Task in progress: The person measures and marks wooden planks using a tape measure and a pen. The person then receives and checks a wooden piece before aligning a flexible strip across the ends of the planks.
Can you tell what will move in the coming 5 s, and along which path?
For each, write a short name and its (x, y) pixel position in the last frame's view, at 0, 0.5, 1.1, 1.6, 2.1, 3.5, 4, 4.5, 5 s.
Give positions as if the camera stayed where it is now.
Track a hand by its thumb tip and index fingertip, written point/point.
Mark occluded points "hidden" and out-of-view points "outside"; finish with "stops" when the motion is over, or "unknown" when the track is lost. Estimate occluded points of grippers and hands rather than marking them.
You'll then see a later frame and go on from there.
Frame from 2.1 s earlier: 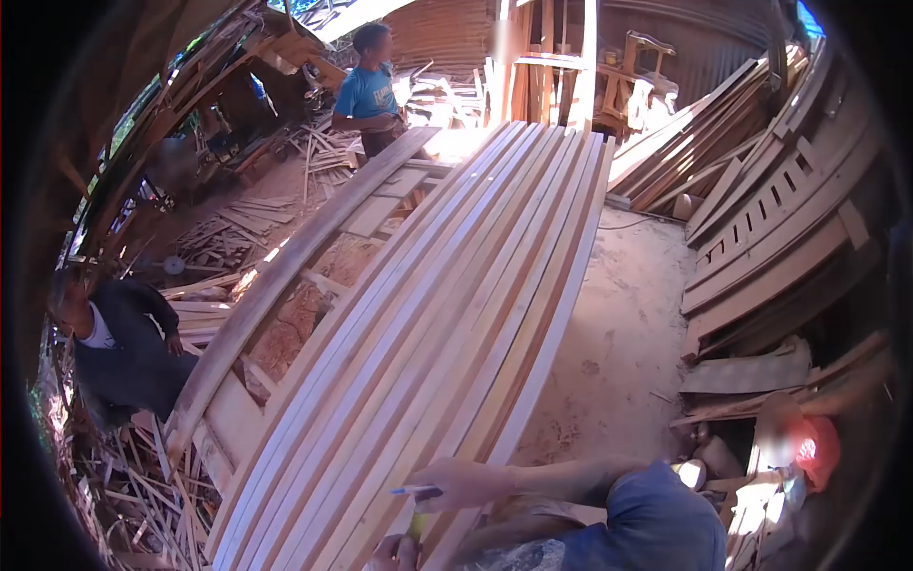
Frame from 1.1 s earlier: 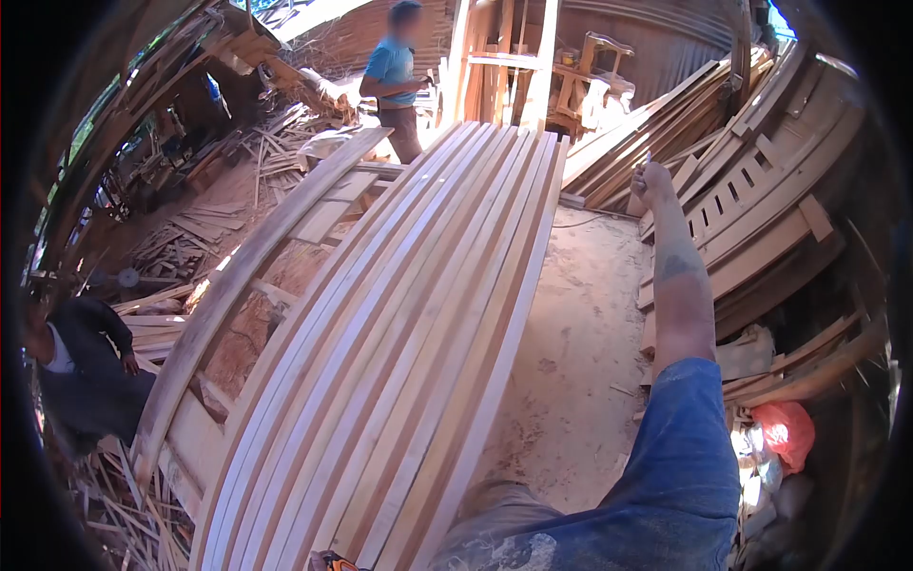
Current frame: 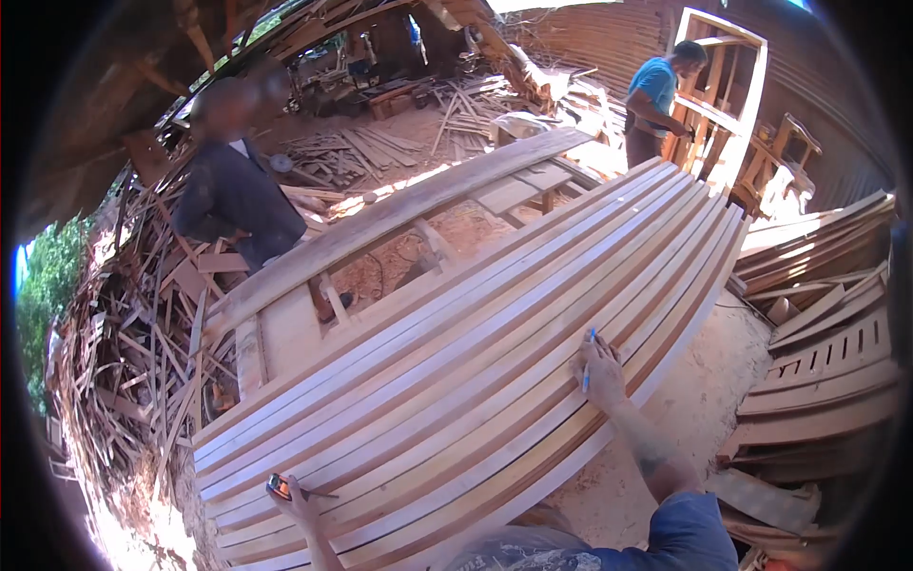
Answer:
orange and black tape measure: (280, 488) (281, 491) (280, 489) (282, 482) hidden (619, 533) (750, 459) (773, 361) (707, 401)
blue pen: (588, 360) (588, 362) (589, 361) (589, 362) (591, 364) (673, 506) (739, 466) (775, 367) hidden
left hand: (287, 479)/(283, 480) (288, 481)/(279, 479) (288, 481)/(280, 480) (289, 480)/(274, 475) (294, 478)/(270, 476) (629, 521)/(625, 507) (755, 462)/(748, 462) (776, 367)/(772, 363) (709, 397)/(702, 401)
right hand: (577, 364)/(586, 342) (577, 366)/(588, 337) (578, 365)/(591, 337) (581, 363)/(591, 349) (584, 367)/(596, 343) (667, 513)/(666, 508) (727, 479)/(721, 468) (748, 491)/(745, 496) (795, 487)/(796, 489)

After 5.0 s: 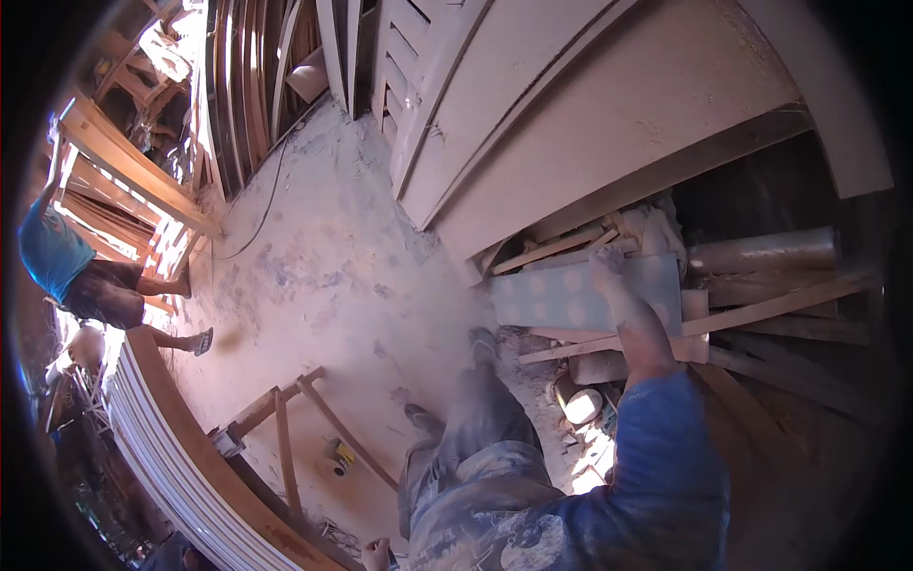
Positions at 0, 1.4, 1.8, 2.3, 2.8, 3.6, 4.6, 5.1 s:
orange and black tape measure: (388, 560) (432, 528) (425, 524) (376, 530) outside outside outside outside
blue pen: hidden hidden hidden hidden outside outside (237, 558) outside
short wooden stick: (549, 250) (527, 245) (497, 271) (182, 474) (172, 509) hidden hidden hidden
left hand: (382, 540)/(385, 546) (427, 515)/(433, 523) (417, 511)/(420, 513) (376, 526)/(382, 524) outside outside outside outside
right hand: (595, 262)/(600, 252) (562, 250)/(563, 240) (564, 276)/(578, 264) (327, 449)/(323, 433) (180, 478)/(186, 456) (330, 406)/(335, 397) (263, 349)/(278, 336) (349, 362)/(357, 350)

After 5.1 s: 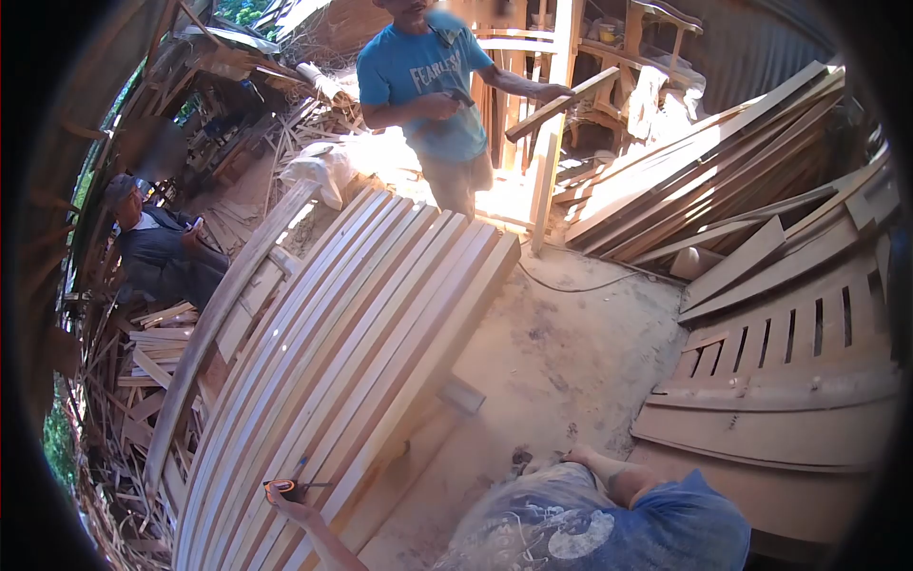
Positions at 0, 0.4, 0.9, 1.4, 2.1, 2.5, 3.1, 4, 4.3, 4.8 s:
orange and black tape measure: (285, 491) (283, 492) (283, 490) (283, 491) (285, 489) (287, 488) (358, 360) (405, 286) stops
blue pen: (300, 468) (299, 472) (300, 469) (300, 470) hidden hidden (382, 333) (429, 285) (437, 283) (429, 281)
left hand: (270, 488)/(275, 484) (267, 495)/(273, 484) (267, 492)/(273, 484) (270, 490)/(275, 483) (269, 489)/(275, 483) (267, 485)/(277, 482) (334, 360)/(349, 346) (388, 280)/(407, 270) stops
right hand: (561, 461)/(569, 461) (557, 439)/(565, 443) (543, 444)/(551, 445) (566, 450)/(570, 448) (568, 449)/(575, 451) (599, 472)/(603, 476) (645, 366)/(645, 372) (688, 355)/(689, 364) (695, 283)/(697, 293) (656, 319)/(659, 323)

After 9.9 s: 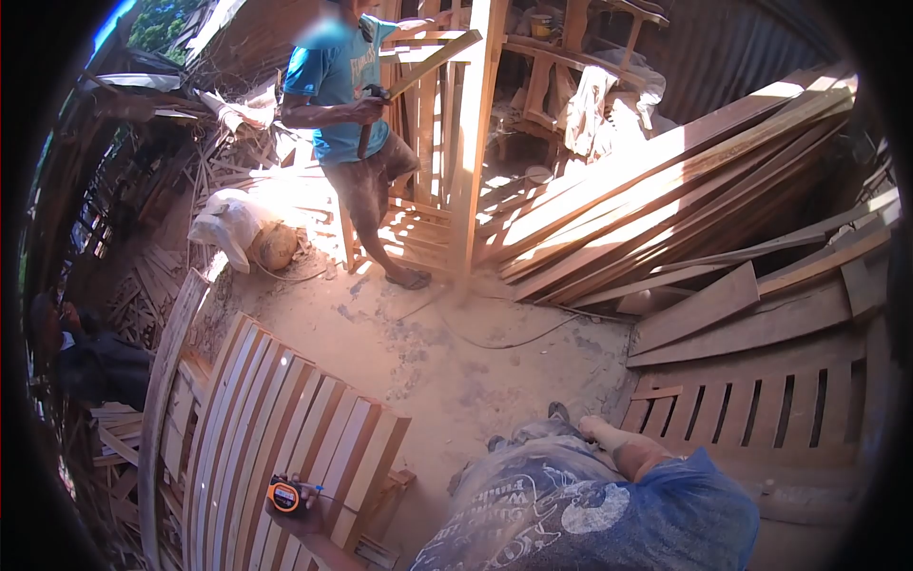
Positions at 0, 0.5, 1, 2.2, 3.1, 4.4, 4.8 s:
orange and black tape measure: (284, 495) (285, 497) (284, 496) (283, 508) outside (540, 526) (551, 552)
blue pen: (311, 488) (312, 488) (313, 488) (313, 489) outside hidden hidden
left hand: (267, 496)/(279, 477) (267, 497)/(279, 477) (267, 498)/(280, 477) (264, 512)/(271, 492) outside (546, 512)/(536, 519) (549, 540)/(550, 544)
right hand: (584, 438)/(584, 437) (585, 440)/(584, 439) (584, 439)/(584, 439) (578, 430)/(585, 428) (571, 374)/(574, 375) (612, 380)/(619, 376) (581, 363)/(581, 365)

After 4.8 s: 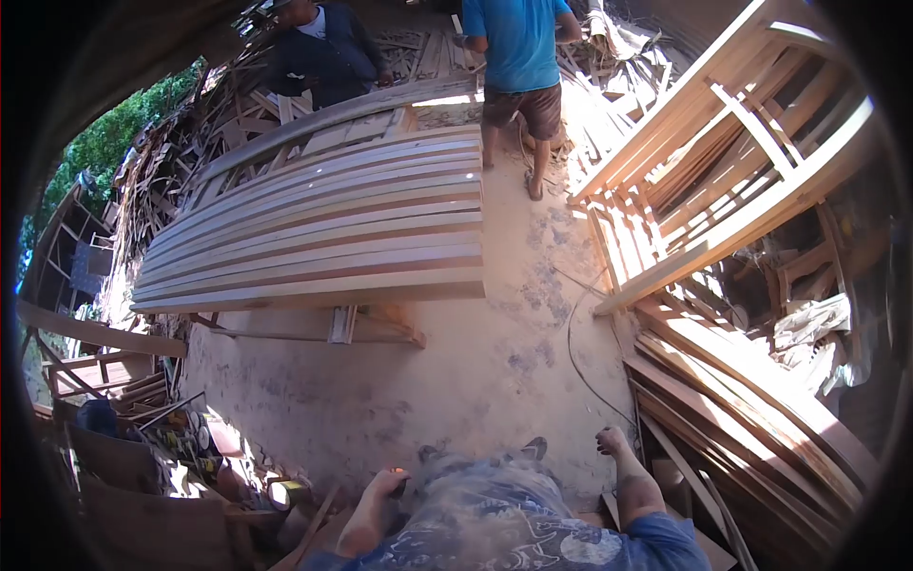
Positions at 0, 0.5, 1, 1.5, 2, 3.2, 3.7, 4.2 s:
orange and black tape measure: (398, 481) (330, 504) hidden hidden hidden hidden (202, 366) (180, 338)
left hand: (411, 475)/(406, 478) (341, 510)/(342, 508) (335, 512)/(336, 513) (289, 463)/(288, 463) (269, 449)/(270, 450) (233, 423)/(235, 419) (202, 368)/(210, 362) (177, 346)/(189, 328)
right hand: (596, 436)/(595, 438) (466, 448)/(472, 447) (403, 413)/(414, 415) (276, 378)/(282, 376) (251, 360)/(261, 359) (82, 321)/(95, 330) (171, 316)/(177, 323) (192, 347)/(197, 345)

